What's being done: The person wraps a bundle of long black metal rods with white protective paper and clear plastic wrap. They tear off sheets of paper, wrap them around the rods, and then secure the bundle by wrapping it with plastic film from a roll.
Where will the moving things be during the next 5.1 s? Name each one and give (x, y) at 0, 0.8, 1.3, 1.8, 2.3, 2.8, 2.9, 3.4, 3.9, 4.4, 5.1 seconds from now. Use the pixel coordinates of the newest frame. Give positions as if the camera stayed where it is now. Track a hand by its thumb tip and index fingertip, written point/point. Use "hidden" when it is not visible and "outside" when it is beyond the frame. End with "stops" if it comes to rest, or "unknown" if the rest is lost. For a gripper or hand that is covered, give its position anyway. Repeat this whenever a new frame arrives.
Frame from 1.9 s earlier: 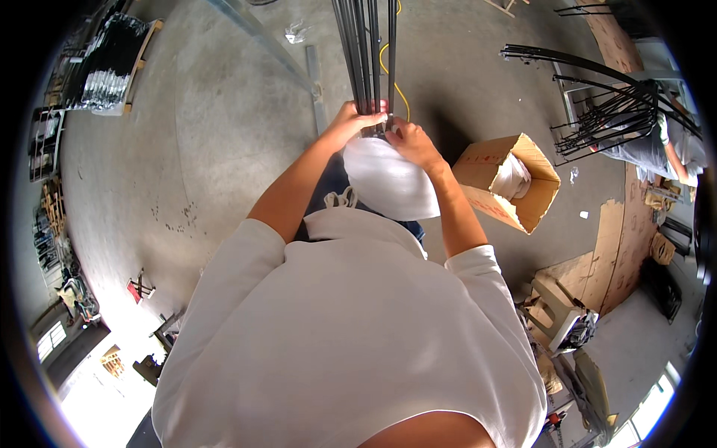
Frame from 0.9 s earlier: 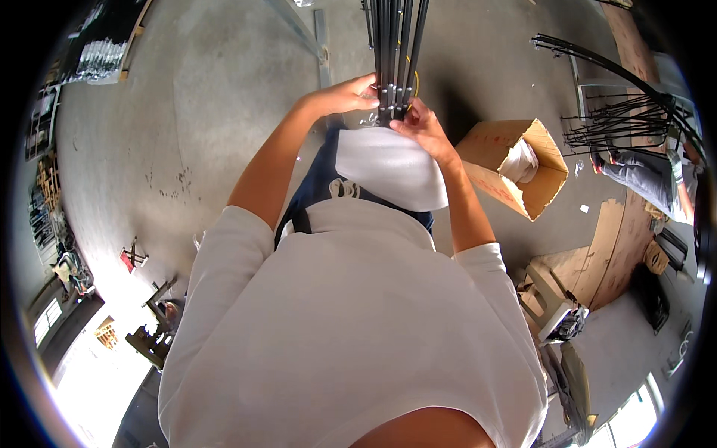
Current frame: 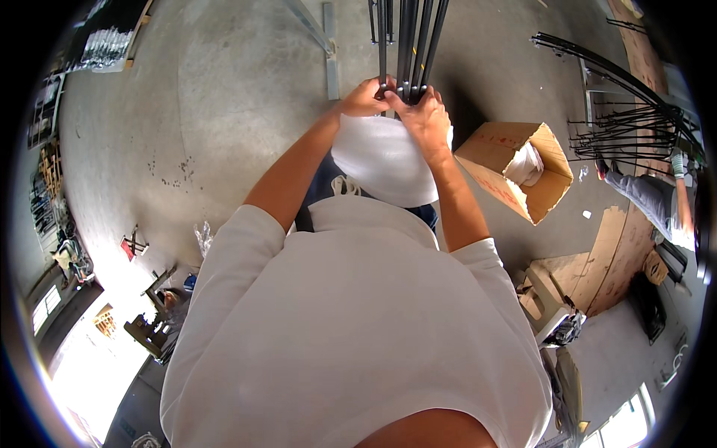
bundle of black metal rods: (412, 43) (443, 40) (417, 47) (422, 56) (424, 54) (417, 49) (416, 49) (404, 45) (407, 53) (406, 45) outside
white protective paper sheet: (387, 159) (397, 154) (409, 176) (388, 153) (390, 148) (404, 153) (404, 149) (429, 147) (504, 139) (625, 396) (459, 158)
left hand: (394, 102)/(394, 91) (413, 109)/(423, 89) (421, 89)/(434, 76) (416, 95)/(430, 83) (423, 100)/(435, 77) (418, 95)/(427, 74) (416, 94)/(425, 73) (401, 98)/(416, 71) (401, 97)/(421, 76) (400, 96)/(420, 75) (425, 105)/(430, 92)
right hand: (390, 94)/(419, 99) (419, 105)/(439, 102) (435, 124)/(442, 113) (418, 101)/(434, 104) (420, 107)/(431, 104) (417, 101)/(428, 98) (418, 101)/(428, 97) (424, 101)/(423, 87) (541, 118)/(537, 102) (690, 248)/(696, 247) (460, 111)/(460, 89)

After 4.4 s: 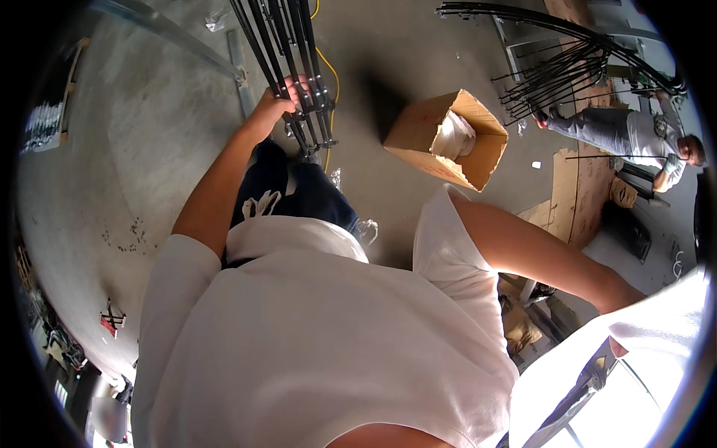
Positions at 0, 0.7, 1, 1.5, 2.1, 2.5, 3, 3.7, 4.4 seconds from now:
bundle of black metal rods: (287, 54) outside outside outside outside outside (331, 1) (307, 88) (293, 86)
white protective paper sheet: (627, 336) (369, 149) (367, 141) (363, 150) (371, 152) (366, 166) (335, 187) (307, 197) (303, 202)
left hand: (292, 106)/(309, 78) (321, 107)/(324, 92) (332, 103)/(325, 85) (321, 109)/(318, 97) (329, 111)/(325, 97) (342, 113)/(347, 92) (322, 113)/(349, 110) (300, 176)/(320, 141) (300, 180)/(309, 151)
right hand: (656, 163)/(663, 160) (357, 102)/(353, 79) (328, 97)/(344, 96) (320, 103)/(340, 105) (329, 103)/(336, 102) (355, 118)/(357, 97) (366, 117)/(359, 103) (339, 125)/(338, 124) (340, 129)/(330, 128)

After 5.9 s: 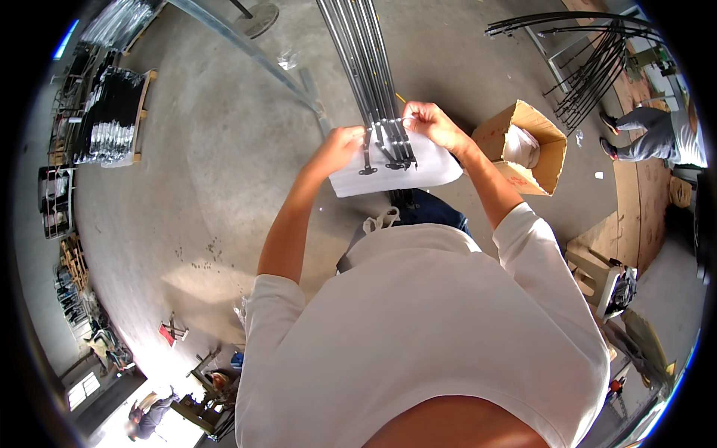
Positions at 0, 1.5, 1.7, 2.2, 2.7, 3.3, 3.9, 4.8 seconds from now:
bundle of black metal rods: (364, 65) (352, 54) (358, 55) (362, 53) (349, 48) (355, 56) (363, 76) (362, 75)
white protective paper sheet: (398, 168) (403, 169) (422, 165) (446, 145) (431, 122) (346, 116) (341, 191) (358, 177)
left hand: (357, 142)/(366, 140) (386, 139)/(388, 120) (391, 140)/(392, 119) (397, 127)/(403, 113) (384, 125)/(389, 123) (376, 130)/(364, 125) (352, 154)/(338, 143) (340, 135)/(352, 124)
right hand: (404, 124)/(409, 127) (418, 135)/(403, 121) (433, 137)/(416, 115) (433, 119)/(425, 118) (422, 151)/(431, 133) (382, 146)/(375, 128) (380, 148)/(374, 129) (411, 136)/(399, 125)

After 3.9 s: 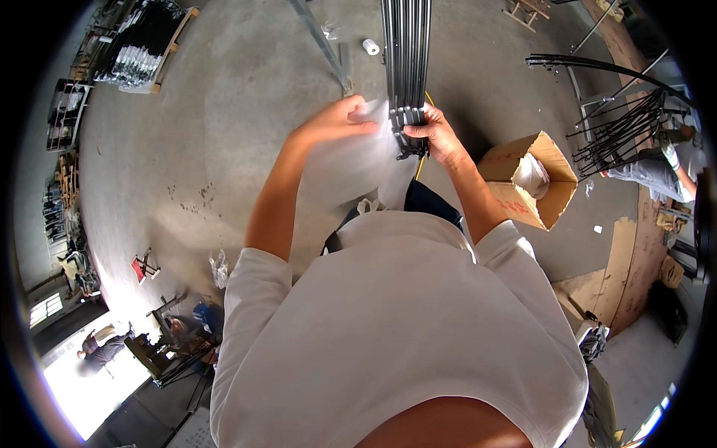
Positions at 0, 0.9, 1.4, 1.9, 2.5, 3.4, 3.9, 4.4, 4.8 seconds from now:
bundle of black metal rods: (407, 58) (407, 57) (394, 44) (381, 40) (384, 37) (372, 36) (374, 42) (369, 36) (369, 33)
white protective paper sheet: (353, 160) (373, 151) (380, 142) (362, 149) (415, 130) (405, 109) (394, 111) (387, 119) (402, 121)
left hand: (374, 127)/(363, 115) (369, 106)/(383, 99) (360, 98)/(392, 103) (340, 98)/(364, 103) (414, 95)/(412, 99) (392, 112)/(389, 96) (381, 135)/(381, 122) (374, 140)/(381, 117) (374, 139)/(380, 116)
right hand: (403, 130)/(402, 111) (436, 126)/(427, 114) (394, 164)/(400, 140) (401, 130)/(406, 131) (410, 127)/(408, 116) (408, 123)/(390, 116) (427, 114)/(416, 109) (409, 116)/(409, 106) (434, 109)/(436, 98)

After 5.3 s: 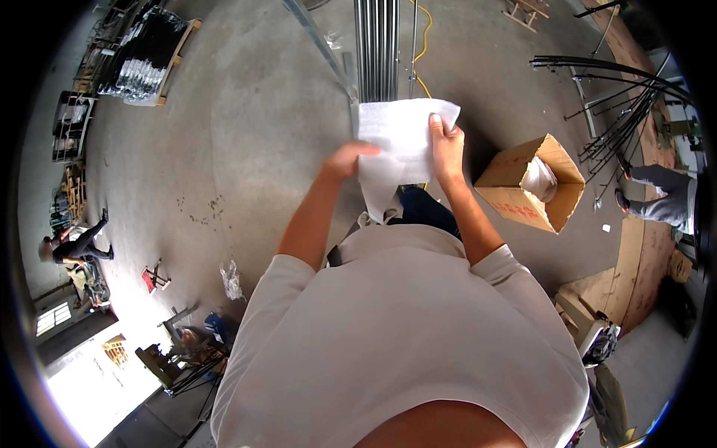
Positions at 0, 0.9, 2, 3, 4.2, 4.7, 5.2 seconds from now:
bundle of black metal rods: (378, 50) (340, 57) (322, 51) (356, 2) (318, 100) outside outside
white protective paper sheet: (401, 143) (346, 159) (353, 143) (381, 71) (341, 101) (371, 36) (388, 86)
roll of clear plastic film: (394, 50) (394, 50) (394, 50) (394, 50) (394, 55) (414, 65) (449, 90)
left hand: (375, 151)/(384, 146) (343, 149)/(330, 145) (359, 168)/(362, 154) (362, 79)/(355, 75) (332, 54)/(335, 53) (366, 46)/(361, 44) (391, 87)/(381, 82)
right hand: (432, 118)/(428, 123) (316, 143)/(309, 141) (364, 143)/(360, 134) (445, 88)/(440, 88) (395, 60)/(395, 59) (431, 73)/(430, 70) (474, 98)/(448, 95)

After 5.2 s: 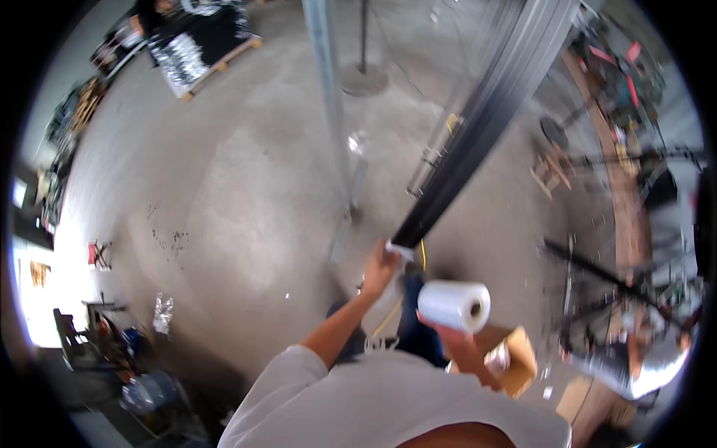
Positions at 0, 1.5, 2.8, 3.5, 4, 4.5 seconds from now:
bundle of black metal rods: (484, 123) (508, 329) stops
white protective paper sheet: (392, 267) (407, 390) stops
roll of clear plastic film: (454, 306) (437, 356) (446, 342) (437, 349) (457, 343) (449, 344)
left hand: (395, 255)/(388, 243) (402, 338)/(402, 338) (424, 360)/(428, 356) (411, 327)/(410, 322) (420, 344)/(418, 348) (411, 317)/(411, 324)
right hand: (473, 305)/(448, 290) (480, 373)/(435, 358) (469, 370)/(450, 348) (454, 384)/(450, 350) (486, 370)/(466, 336) (463, 368)/(460, 335)

